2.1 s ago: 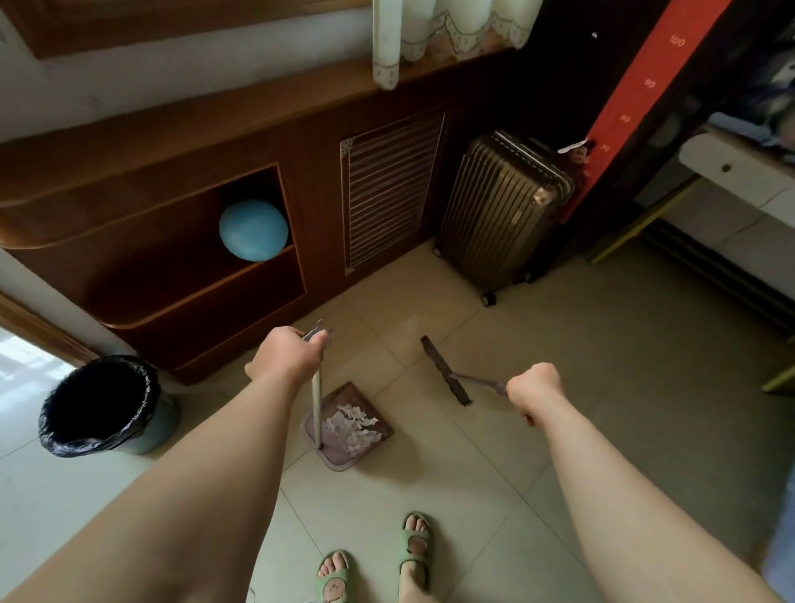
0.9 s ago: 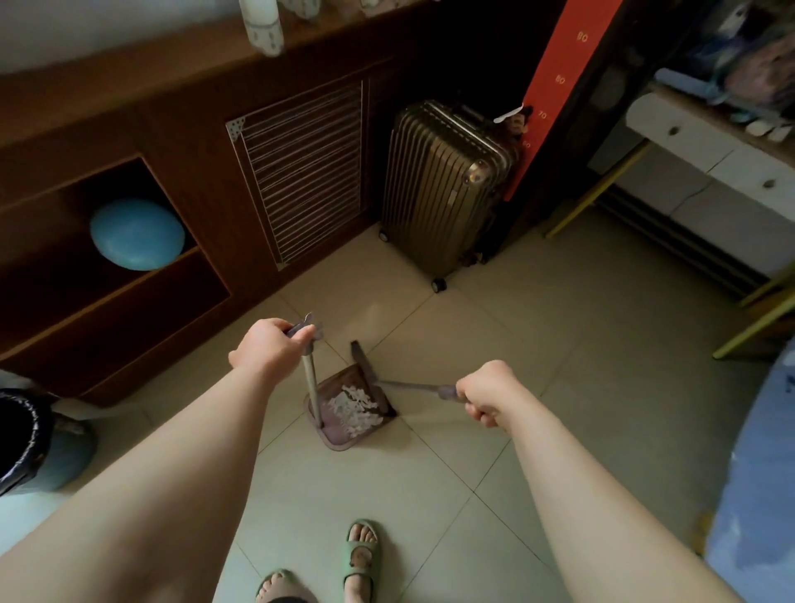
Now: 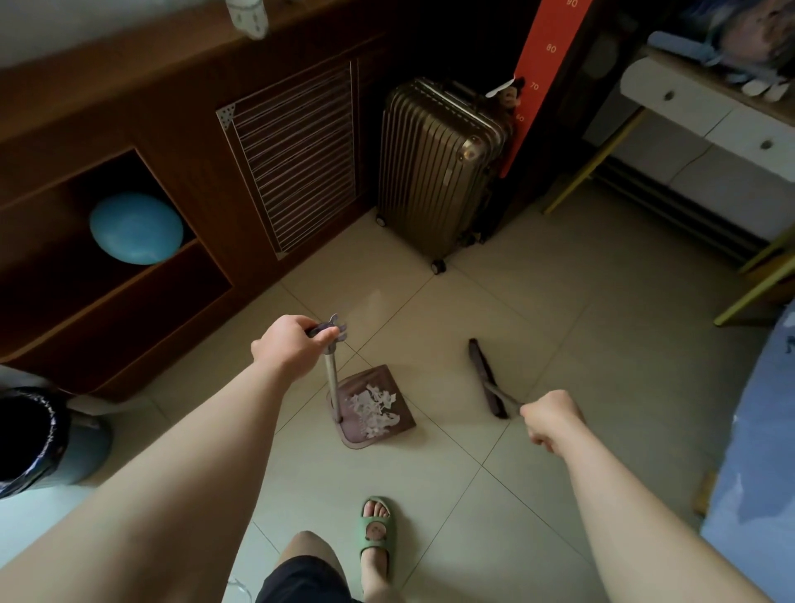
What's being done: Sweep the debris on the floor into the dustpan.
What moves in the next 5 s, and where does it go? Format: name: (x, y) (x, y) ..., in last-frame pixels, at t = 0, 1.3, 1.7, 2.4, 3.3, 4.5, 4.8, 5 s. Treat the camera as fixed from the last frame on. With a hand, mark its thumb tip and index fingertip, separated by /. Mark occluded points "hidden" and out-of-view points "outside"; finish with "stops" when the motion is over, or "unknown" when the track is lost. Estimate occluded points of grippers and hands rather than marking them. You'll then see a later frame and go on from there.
long-handled broom: (491, 385) (413, 398) (472, 465) (657, 552) (682, 471) (560, 253) (523, 270) (500, 303)
long-handled purple dustpan: (366, 405) (321, 427) (336, 448) (507, 503) (582, 478) (479, 254) (470, 276) (463, 304)
pile of white paper scraps: (376, 409) (328, 433) (340, 455) (515, 512) (590, 486) (485, 257) (476, 278) (471, 305)
left hand: (335, 322)/(324, 346) (326, 342)/(313, 358) (365, 361)/(349, 374) (510, 414)/(499, 421) (585, 370)/(571, 382) (470, 198)/(460, 212) (445, 216)/(440, 232) (437, 243)/(432, 260)
right hand: (536, 423)/(536, 421) (516, 447)/(513, 449) (571, 562)/(572, 573) outside outside (574, 285)/(575, 289) (555, 306)/(555, 309) (554, 320)/(558, 326)

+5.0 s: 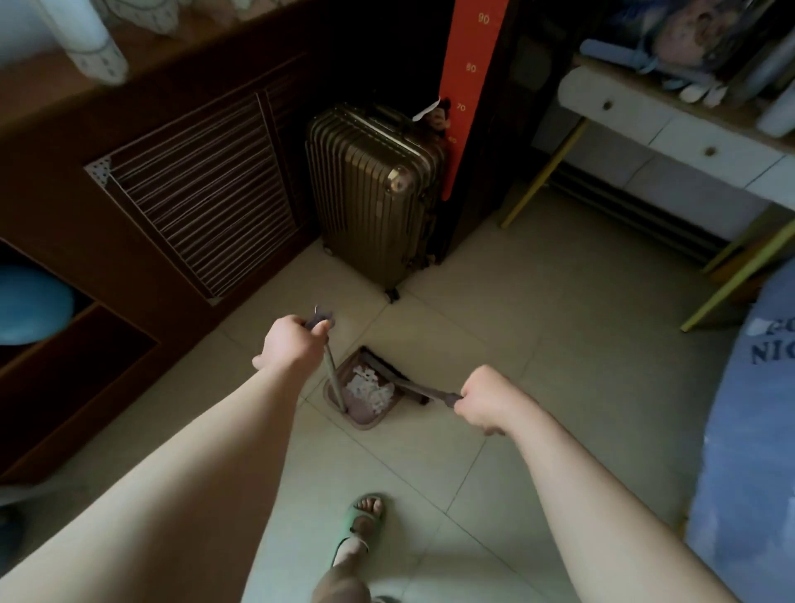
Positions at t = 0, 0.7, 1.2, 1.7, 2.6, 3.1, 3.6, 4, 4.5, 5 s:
long-handled broom: (404, 384) (310, 532) (227, 494) outside outside outside outside outside outside outside
long-handled purple dustpan: (360, 389) (247, 600) outside outside outside outside outside outside outside outside
pile of white paper scraps: (370, 389) (259, 597) outside outside outside outside outside outside outside outside
left hand: (324, 320)/(321, 339) (135, 477)/(129, 516) outside outside outside outside outside outside outside outside
right hand: (466, 402)/(470, 410) (411, 494)/(436, 491) (287, 494)/(300, 495) outside outside outside outside outside outside outside

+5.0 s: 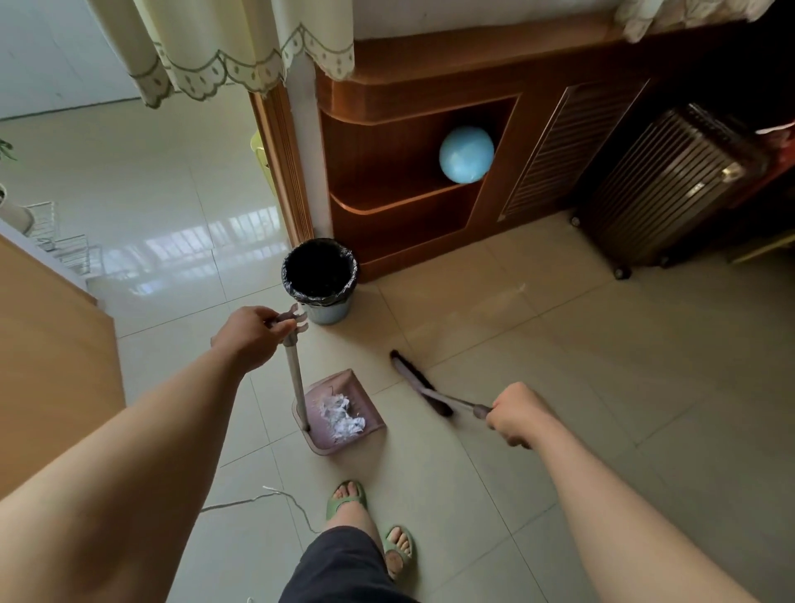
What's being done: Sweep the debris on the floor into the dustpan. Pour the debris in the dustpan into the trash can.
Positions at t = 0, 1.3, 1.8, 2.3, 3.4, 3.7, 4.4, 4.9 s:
long-handled broom: (427, 390) (309, 379) (303, 336) (193, 385) (169, 387) (224, 383) (335, 362) (332, 325)
long-handled purple dustpan: (333, 412) (259, 402) (184, 393) (166, 401) (146, 424) (170, 429) (209, 400) (164, 339)
pile of white paper scraps: (342, 416) (267, 408) (194, 396) (179, 405) (156, 430) (181, 436) (222, 407) (180, 343)
left hand: (291, 319)/(289, 331) (227, 314)/(221, 331) (126, 314)/(134, 336) (115, 314)/(122, 336) (139, 317)/(129, 338) (142, 291)/(140, 315) (154, 160)/(143, 192) outside/(29, 44)
right hand: (485, 414)/(500, 424) (401, 371)/(424, 369) (334, 341)/(353, 350) (282, 361)/(305, 356) (256, 359)/(274, 353) (303, 328)/(297, 334) (407, 233)/(397, 237) (404, 179)/(396, 181)

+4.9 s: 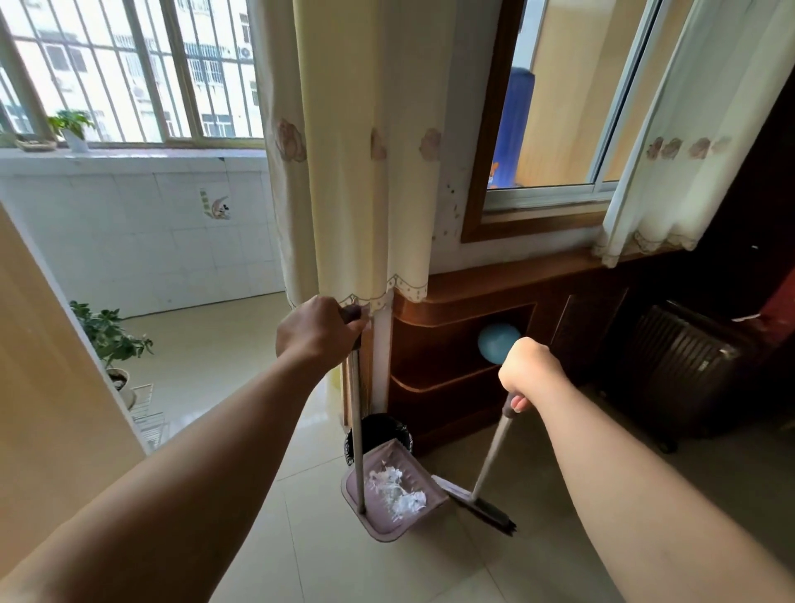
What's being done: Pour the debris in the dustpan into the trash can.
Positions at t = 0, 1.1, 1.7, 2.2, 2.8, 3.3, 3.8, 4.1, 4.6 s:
long-handled broom: (481, 482) (504, 430) (517, 424) (528, 436) (535, 443) (548, 429) (552, 439) (551, 447) (546, 445)
long-handled purple dustpan: (386, 490) (410, 392) (438, 393) (449, 396) (454, 406) stops
pile of white paper scraps: (396, 494) (399, 403) (420, 408) (431, 410) (434, 421) (445, 423) (439, 424) (435, 432) (438, 444)
left hand: (366, 311)/(343, 326) (424, 319)/(407, 311) (452, 351)/(438, 340) (460, 351)/(444, 341) (476, 392)/(442, 383) (467, 387)/(450, 374) (459, 388)/(446, 381) (445, 407)/(433, 396) (440, 408)/(430, 403)
right hand: (520, 383)/(516, 384) (526, 357)/(522, 359) (539, 361)/(532, 360) (544, 369)/(537, 370) (548, 375)/(543, 375) (575, 361)/(567, 360) (579, 366)/(571, 364) (577, 369)/(567, 369) (571, 367)/(563, 367)

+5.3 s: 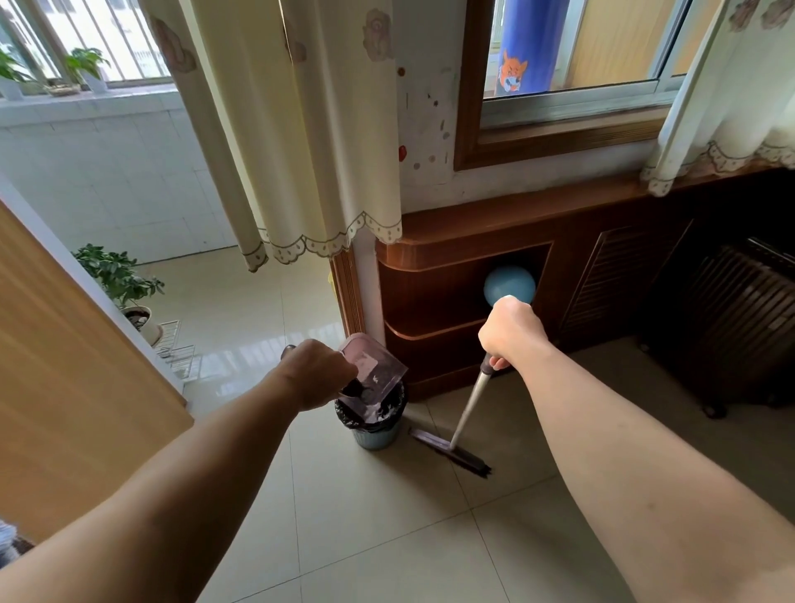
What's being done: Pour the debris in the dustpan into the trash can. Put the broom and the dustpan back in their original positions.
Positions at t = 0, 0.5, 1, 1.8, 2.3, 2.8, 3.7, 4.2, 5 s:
long-handled broom: (458, 434) (458, 428) (451, 425) (472, 408) (481, 399) (517, 384) (495, 307) (492, 301) (513, 277)
long-handled purple dustpan: (369, 374) (365, 364) (357, 377) (355, 357) (376, 375) (443, 367) (450, 325) (466, 317) (512, 310)
left hand: (339, 371)/(333, 369) (338, 360)/(329, 351) (346, 356)/(335, 343) (367, 297)/(351, 286) (399, 250)/(378, 234) (459, 258)/(441, 241) (485, 247)/(477, 244) (506, 257)/(509, 253) (543, 262)/(522, 252)
right hand: (505, 336)/(494, 336) (499, 330)/(490, 332) (499, 330)/(489, 332) (512, 313)/(502, 311) (527, 295)/(519, 294) (573, 266)/(563, 266) (528, 192)/(535, 189) (538, 195)/(553, 201) (549, 187)/(561, 194)

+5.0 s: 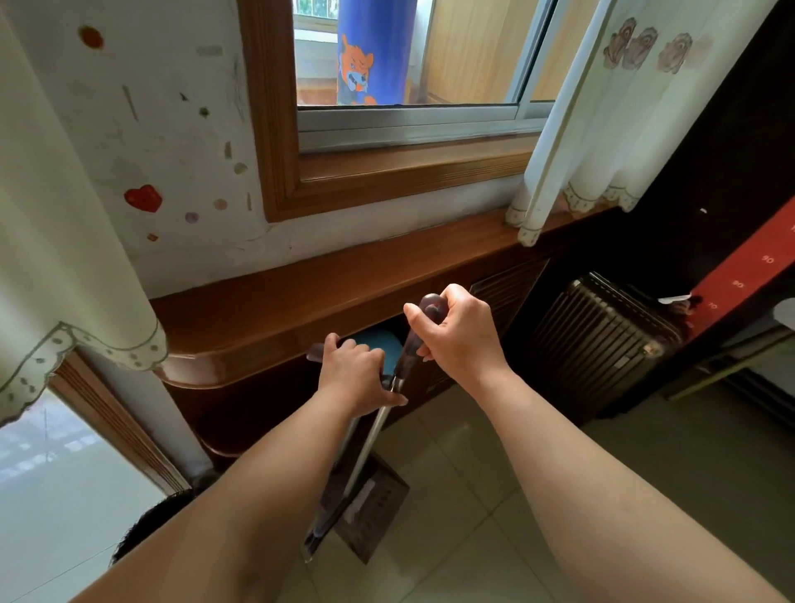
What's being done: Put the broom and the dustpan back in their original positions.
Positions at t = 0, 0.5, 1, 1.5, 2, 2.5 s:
long-handled broom: (360, 466) (346, 417) (338, 412) (328, 397) (320, 398) (309, 411)
long-handled purple dustpan: (364, 505) (338, 493) (329, 478) (317, 467) (296, 470) (279, 485)
left hand: (409, 396)/(378, 371) (381, 387)/(369, 371) (372, 390)/(364, 375) (331, 351)/(339, 348) (311, 352)/(330, 338) (292, 342)/(318, 328)
right hand: (408, 304)/(429, 314) (378, 306)/(400, 312) (365, 313)/(385, 322) (345, 296)/(365, 310) (345, 301)/(369, 310) (355, 310)/(373, 315)

